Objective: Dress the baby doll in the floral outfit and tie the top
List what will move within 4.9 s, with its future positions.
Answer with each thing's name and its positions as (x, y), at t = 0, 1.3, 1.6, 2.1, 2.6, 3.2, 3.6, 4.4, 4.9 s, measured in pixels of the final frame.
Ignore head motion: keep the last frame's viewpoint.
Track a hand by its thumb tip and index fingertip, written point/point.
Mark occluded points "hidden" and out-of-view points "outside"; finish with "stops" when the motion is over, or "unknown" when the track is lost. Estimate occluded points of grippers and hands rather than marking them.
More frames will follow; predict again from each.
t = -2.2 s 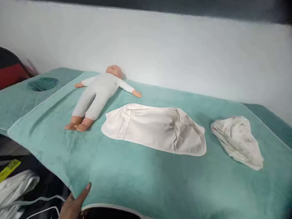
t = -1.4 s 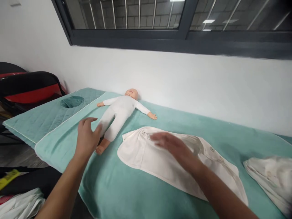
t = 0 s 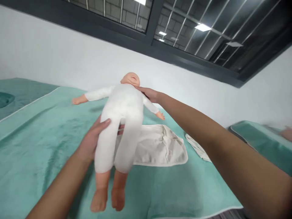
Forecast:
baby doll with white body: (123, 111) (150, 142) (152, 142) (153, 146) (151, 143) (153, 143) (153, 142) (150, 142) (152, 145)
floral baby top: (154, 146) (129, 149) (128, 146) (126, 148) (123, 145) (129, 150) (130, 146) (134, 141) (153, 150)
left hand: (113, 119)/(116, 116) (128, 138)/(132, 135) (122, 130)/(121, 127) (119, 129)/(120, 129) (116, 125)/(115, 124) (141, 121)/(136, 123) (134, 127)/(128, 124) (152, 116)/(151, 121) (171, 124)/(167, 123)

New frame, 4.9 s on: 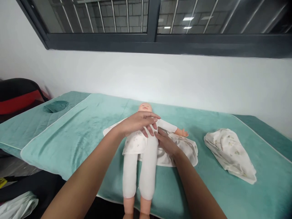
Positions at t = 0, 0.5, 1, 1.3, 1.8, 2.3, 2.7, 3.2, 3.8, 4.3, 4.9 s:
baby doll with white body: (144, 141) (138, 142) (137, 141) (135, 142) (134, 143) (133, 143) (133, 143) (132, 142) (136, 123) (107, 123) (107, 123)
floral baby top: (157, 149) (176, 151) (160, 144) (157, 138) (112, 141) (97, 140) (92, 142) (114, 139) (132, 118) (108, 124) (108, 124)
floral baby pants: (229, 153) (229, 153) (229, 153) (229, 153) (229, 153) (229, 153) (229, 153) (229, 153) (229, 153) (196, 150) (133, 145)
left hand: (158, 120)/(160, 119) (162, 126)/(166, 124) (155, 120)/(160, 120) (154, 122)/(158, 121) unknown
right hand: (154, 132)/(150, 129) (155, 138)/(150, 133) (178, 130)/(177, 132) (188, 115)/(189, 121) (145, 126)/(145, 116) (145, 153)/(143, 140) (139, 161)/(137, 165) (153, 135)/(153, 132) (158, 124)/(158, 119) unknown

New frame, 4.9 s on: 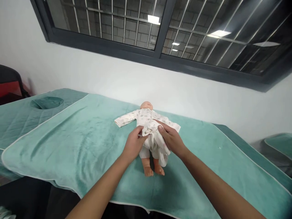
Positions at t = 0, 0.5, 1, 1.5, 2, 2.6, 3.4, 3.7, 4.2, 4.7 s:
floral baby pants: (155, 140) (144, 131) (151, 145) (154, 148) (161, 148) (172, 151) (161, 155) (163, 162) (160, 160) (164, 161)
left hand: (148, 133)/(148, 130) (129, 119)/(128, 118) (145, 150)/(137, 153) (151, 133)/(156, 126) (160, 131)/(153, 131) (162, 133)/(159, 132) (155, 133)/(154, 128) (158, 147)/(158, 141) (154, 136)/(151, 135) (153, 144)/(154, 143)
right hand: (159, 125)/(153, 120) (178, 122)/(174, 122) (181, 130)/(177, 132) (167, 145)/(161, 133) (161, 119)/(163, 126) (168, 114)/(159, 119) (156, 129)/(149, 130) (161, 131)/(152, 131) (154, 150)/(147, 153) (155, 144)/(153, 148)

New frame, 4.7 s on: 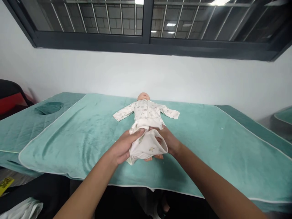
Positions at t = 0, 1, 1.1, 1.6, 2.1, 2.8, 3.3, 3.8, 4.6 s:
floral baby pants: (146, 142) (150, 156) (153, 156) (155, 158) (155, 153) (151, 141) stops
left hand: (145, 130)/(148, 130) (153, 155)/(155, 139) (158, 160)/(160, 139) (150, 150)/(154, 151) (159, 150)/(160, 146) (160, 133)/(157, 128) (150, 124)/(147, 125) (153, 123)/(150, 124) (155, 125)/(154, 127)
right hand: (147, 130)/(147, 134) (152, 152)/(146, 148) (154, 149)/(149, 146) (161, 151)/(162, 153) (164, 146)/(166, 146) (166, 137)/(166, 134) (172, 128)/(169, 129) (157, 129)/(155, 126) (153, 127)/(149, 124)

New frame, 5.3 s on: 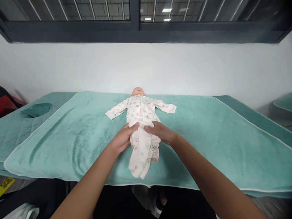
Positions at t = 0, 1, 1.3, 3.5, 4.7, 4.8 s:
floral baby pants: (143, 146) (141, 141) (141, 141) (138, 160) (138, 149) (139, 147)
left hand: (141, 125)/(144, 124) (139, 134)/(139, 125) (137, 133)/(139, 125) (134, 158)/(131, 146) (128, 146)/(124, 132) (126, 146)/(124, 134)
right hand: (143, 130)/(138, 129) (141, 131)/(135, 131) (140, 137)/(135, 129) (136, 152)/(135, 146) (134, 144)/(137, 142) (137, 139)/(138, 137)

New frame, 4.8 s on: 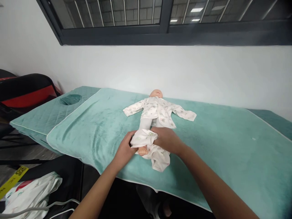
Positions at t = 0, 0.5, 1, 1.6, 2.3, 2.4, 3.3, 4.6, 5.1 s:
floral baby pants: (151, 149) (150, 147) (154, 149) (154, 149) (153, 153) (153, 152) (154, 155) (156, 139) (156, 133)
left hand: (140, 145)/(139, 133) (133, 144)/(138, 129) (155, 118)/(156, 114) (144, 129)/(143, 126) (142, 140)/(142, 139) (144, 137)/(143, 136) (139, 144)/(137, 143) (147, 114)/(145, 117) (146, 103)/(145, 105)
right hand: (151, 141)/(153, 139) (153, 140)/(151, 133) (160, 114)/(161, 116) (163, 134)/(165, 136) (158, 148)/(157, 146) (156, 145)/(156, 142) (172, 153)/(180, 159) (164, 111)/(166, 113) (166, 105)/(166, 109)

